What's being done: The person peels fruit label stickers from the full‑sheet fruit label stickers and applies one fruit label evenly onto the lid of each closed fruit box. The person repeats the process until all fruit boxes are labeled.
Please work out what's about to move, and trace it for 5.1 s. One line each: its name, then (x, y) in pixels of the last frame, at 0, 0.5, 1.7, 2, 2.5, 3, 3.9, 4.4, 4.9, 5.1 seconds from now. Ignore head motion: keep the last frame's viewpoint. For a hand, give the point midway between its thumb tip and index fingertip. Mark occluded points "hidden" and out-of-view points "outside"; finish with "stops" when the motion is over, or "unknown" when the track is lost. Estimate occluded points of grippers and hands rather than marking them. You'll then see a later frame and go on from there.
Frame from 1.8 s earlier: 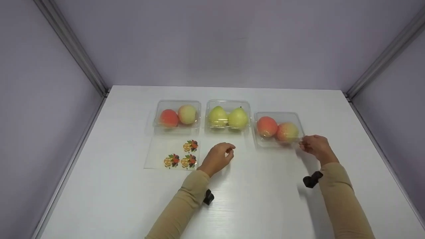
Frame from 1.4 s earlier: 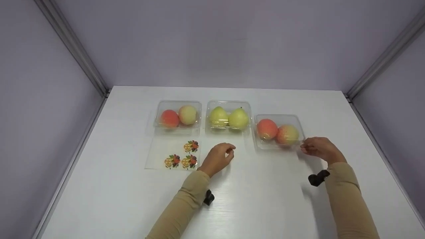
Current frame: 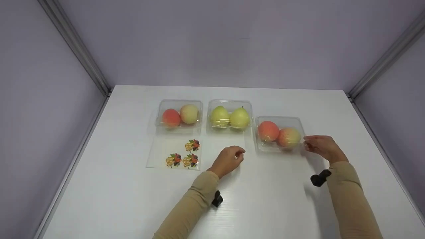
clear plastic box of two peaches: (280, 134) (280, 137) (280, 139) (280, 141) (278, 144) (277, 146) (272, 148) (267, 149) (264, 149) (262, 149)
left hand: (244, 152) (255, 152) (259, 146) (259, 149) (257, 153) (255, 154) (252, 158) (246, 158) (243, 158) (241, 158)
right hand: (303, 138) (303, 142) (302, 142) (302, 144) (302, 148) (301, 150) (296, 152) (291, 153) (288, 154) (286, 154)

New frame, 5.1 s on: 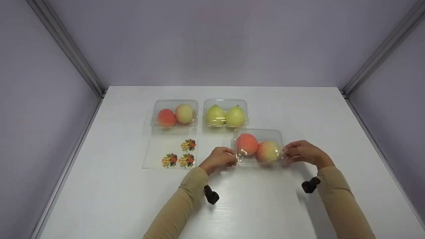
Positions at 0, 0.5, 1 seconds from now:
clear plastic box of two peaches: (258, 147) (254, 148) (248, 148)
left hand: (238, 156) (233, 157) (227, 156)
right hand: (282, 151) (277, 151) (273, 151)

